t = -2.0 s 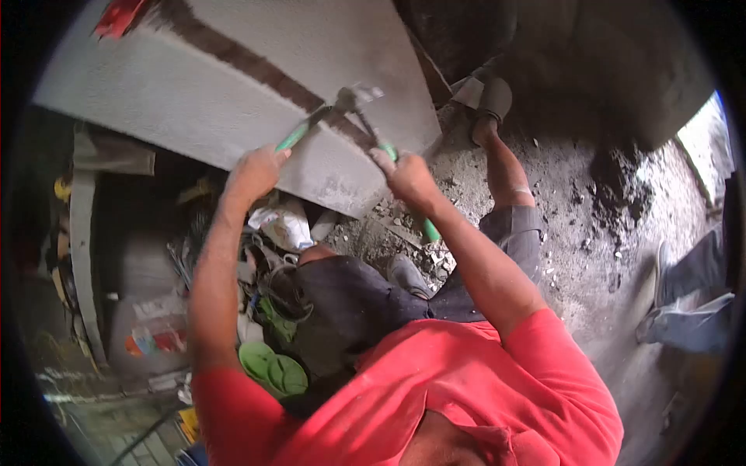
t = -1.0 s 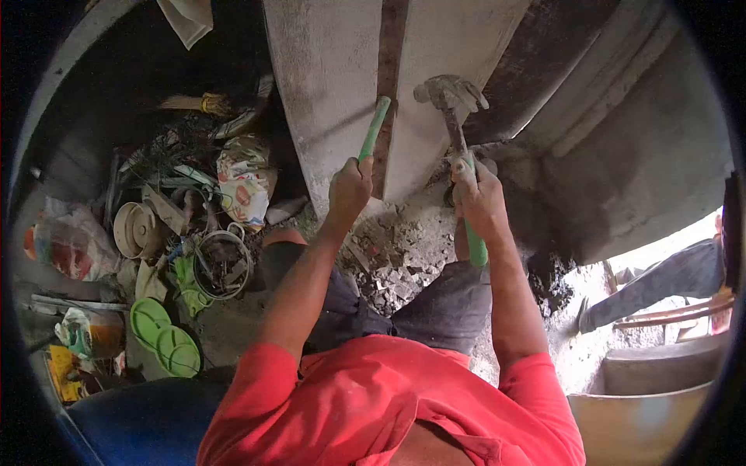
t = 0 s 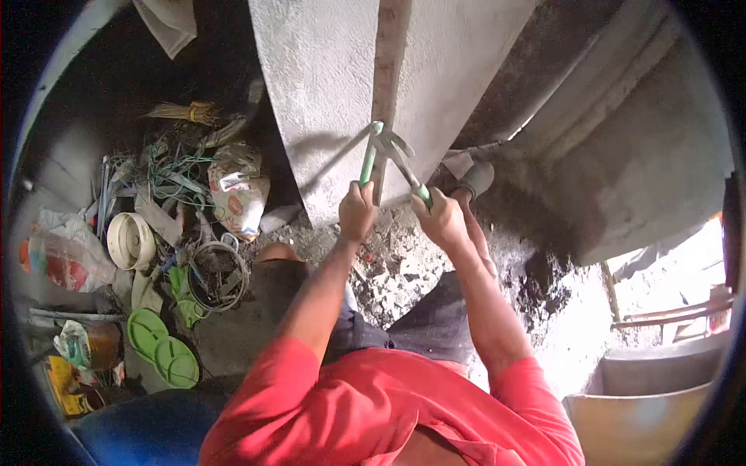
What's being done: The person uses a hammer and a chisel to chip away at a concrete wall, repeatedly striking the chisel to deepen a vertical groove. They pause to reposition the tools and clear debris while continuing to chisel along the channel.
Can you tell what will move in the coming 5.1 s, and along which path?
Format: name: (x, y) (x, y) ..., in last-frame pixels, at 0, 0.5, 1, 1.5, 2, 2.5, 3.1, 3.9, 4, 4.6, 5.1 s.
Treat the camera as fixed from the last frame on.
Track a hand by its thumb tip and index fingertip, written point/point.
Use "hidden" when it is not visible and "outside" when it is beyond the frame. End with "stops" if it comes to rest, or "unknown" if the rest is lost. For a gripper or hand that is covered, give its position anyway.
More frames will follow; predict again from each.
claw hammer with green handle: (410, 177) (475, 246) (462, 233) (480, 198) (480, 194) (405, 176) (489, 173) (445, 148) (480, 153) (500, 146) (490, 246)
chisel with green pipe handle: (368, 165) (384, 203) (373, 165) (374, 164) (366, 148) (362, 143) (353, 85) (355, 93) (326, 86) (356, 68) (332, 206)
left hand: (370, 178)/(363, 184) (386, 215)/(377, 217) (375, 178)/(363, 188) (374, 179)/(352, 185) (367, 164)/(340, 168) (364, 162)/(337, 169) (349, 97)/(311, 102) (342, 98)/(314, 92) (319, 112)/(296, 109) (340, 79)/(311, 74) (324, 223)/(310, 224)
right hand: (413, 196)/(427, 201) (473, 250)/(465, 263) (459, 246)/(461, 255) (475, 216)/(467, 222) (475, 204)/(457, 216) (399, 178)/(392, 187) (494, 175)/(470, 187) (448, 146)/(437, 157) (478, 149)/(459, 158) (504, 144)/(468, 155) (485, 248)/(489, 234)

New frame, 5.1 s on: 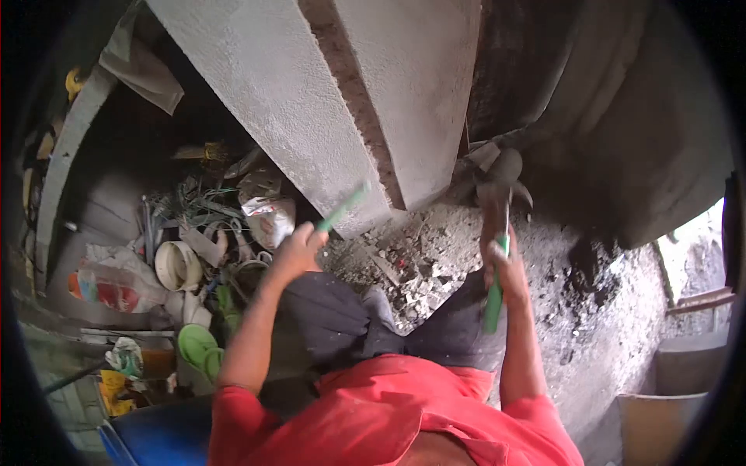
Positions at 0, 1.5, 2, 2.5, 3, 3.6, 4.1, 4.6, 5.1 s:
claw hammer with green handle: (501, 239) (511, 273) (483, 248) (464, 212) (436, 189) (435, 202) (462, 202) (420, 182) (399, 165)
chisel with green pipe handle: (332, 217) (417, 304) (378, 209) (383, 179) (378, 180) (394, 207) (368, 171) (368, 164) (349, 240)
left hand: (325, 234)/(314, 236) (408, 316)/(402, 308) (373, 221)/(368, 225) (380, 192)/(380, 200) (376, 190)/(376, 203) (408, 229)/(399, 225) (368, 182)/(366, 195) (373, 172)/(375, 187) (352, 251)/(360, 263)
right hand: (494, 241)/(501, 225) (506, 260)/(504, 264) (466, 256)/(472, 250) (457, 222)/(465, 230) (426, 190)/(434, 194) (420, 207)/(434, 206) (452, 209)/(458, 222) (418, 186)/(429, 189) (389, 170)/(406, 172)

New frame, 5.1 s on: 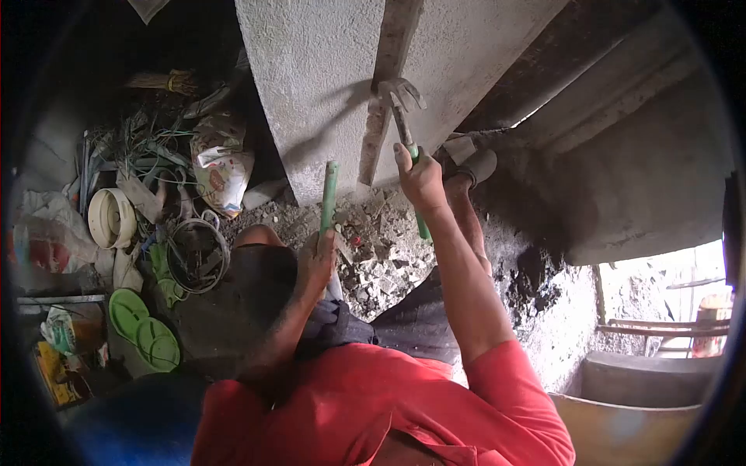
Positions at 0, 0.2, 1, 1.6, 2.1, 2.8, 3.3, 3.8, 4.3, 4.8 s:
claw hammer with green handle: (409, 146) (435, 136) (394, 163) (466, 191) (423, 145) (426, 155) (426, 157) (443, 202) (414, 140) (466, 153)
chisel with green pipe handle: (328, 216) (309, 228) (299, 226) (352, 139) (354, 132) (246, 221) (264, 224) (351, 131) (359, 138) (358, 136)
left hand: (330, 230)/(335, 244) (311, 233)/(317, 251) (300, 237)/(308, 254) (348, 155)/(334, 167) (348, 144)/(331, 157) (246, 225)/(261, 239) (265, 230)/(278, 241) (349, 144)/(331, 151) (355, 149)/(340, 159) (352, 155)/(338, 163)
right hand: (400, 148)/(411, 154) (416, 146)/(413, 152) (390, 169)/(401, 179) (464, 185)/(451, 203) (416, 153)/(424, 167) (410, 166)/(416, 172) (426, 163)/(420, 158) (438, 197)/(435, 204) (415, 156)/(425, 155) (460, 151)/(456, 161)

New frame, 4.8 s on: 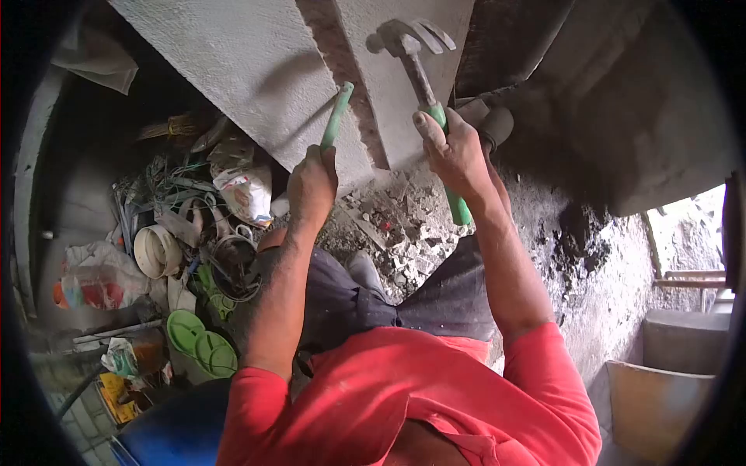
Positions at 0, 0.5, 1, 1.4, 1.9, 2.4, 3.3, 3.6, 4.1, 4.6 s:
claw hammer with green handle: (431, 114) (393, 113) (400, 115) (420, 133) (449, 118) (440, 103) (440, 119) (395, 127) (471, 79) (475, 62)
left hand: (330, 147)/(322, 158) (338, 144)/(328, 156) (340, 150)/(330, 159) (353, 149)/(342, 153) (336, 145)/(327, 155) stops
right hand: (419, 114)/(428, 125) (391, 126)/(410, 133) (395, 131)/(416, 134) (408, 133)/(423, 135) (430, 121)/(440, 125) (419, 108)/(432, 116) (422, 122)/(433, 129) (399, 137)/(411, 135) (420, 98)/(425, 91) (433, 49)/(444, 62)

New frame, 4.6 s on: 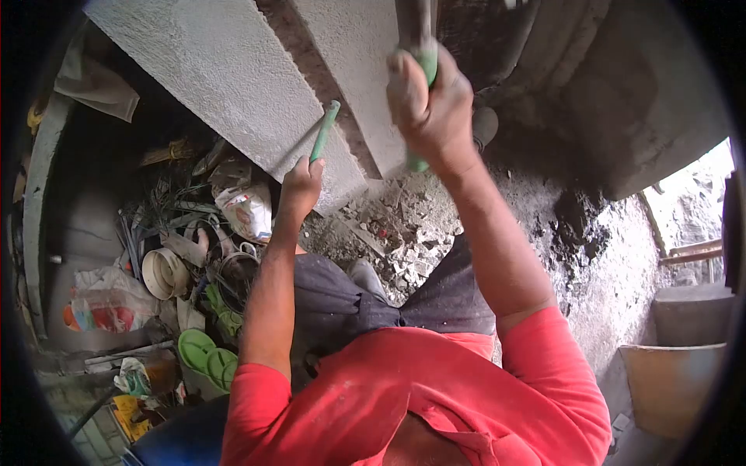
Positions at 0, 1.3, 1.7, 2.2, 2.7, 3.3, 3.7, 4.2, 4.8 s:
claw hammer with green handle: (421, 64) (485, 234) stops
chisel with green pipe handle: (321, 140) (481, 235) (475, 238) (474, 235) stops
left hand: (322, 159)/(312, 165) (619, 395)/(633, 400) (547, 440)/(590, 431) (259, 215)/(253, 206) (274, 226)/(270, 229) stops
right hand: (381, 60)/(397, 69) (481, 212)/(477, 216) (476, 216)/(472, 223) stops

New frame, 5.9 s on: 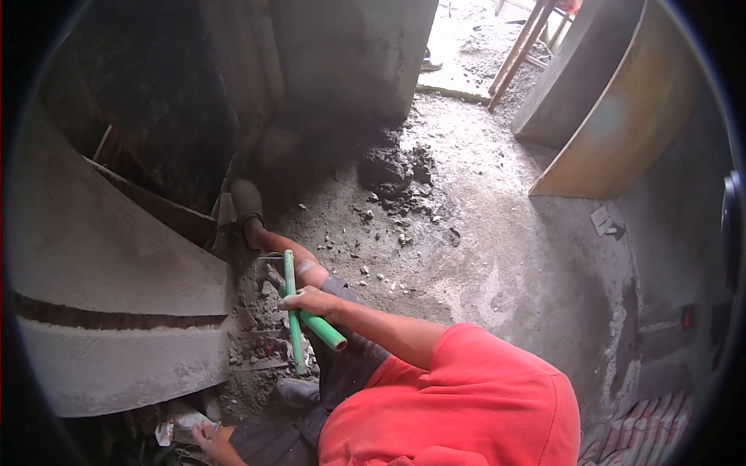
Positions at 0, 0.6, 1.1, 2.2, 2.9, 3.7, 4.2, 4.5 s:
claw hammer with green handle: (300, 306) (299, 310) (267, 296) (153, 323) (140, 331) (166, 308) (172, 315) (151, 318)
chisel with green pipe handle: (293, 312) (282, 307) (188, 389) (156, 362) (158, 355) (164, 357) stops
left hand: (207, 418)/(200, 419) (296, 331)/(291, 334) (200, 407)/(211, 409) (161, 369)/(167, 373) (168, 369)/(173, 371) (174, 371)/(181, 376) stops
right hand: (281, 301)/(289, 309) (280, 306)/(290, 311) (269, 319)/(270, 309) (168, 331)/(171, 313) (151, 347)/(159, 326) (164, 325)/(174, 309) (182, 324)/(188, 307) (159, 347)/(162, 324)

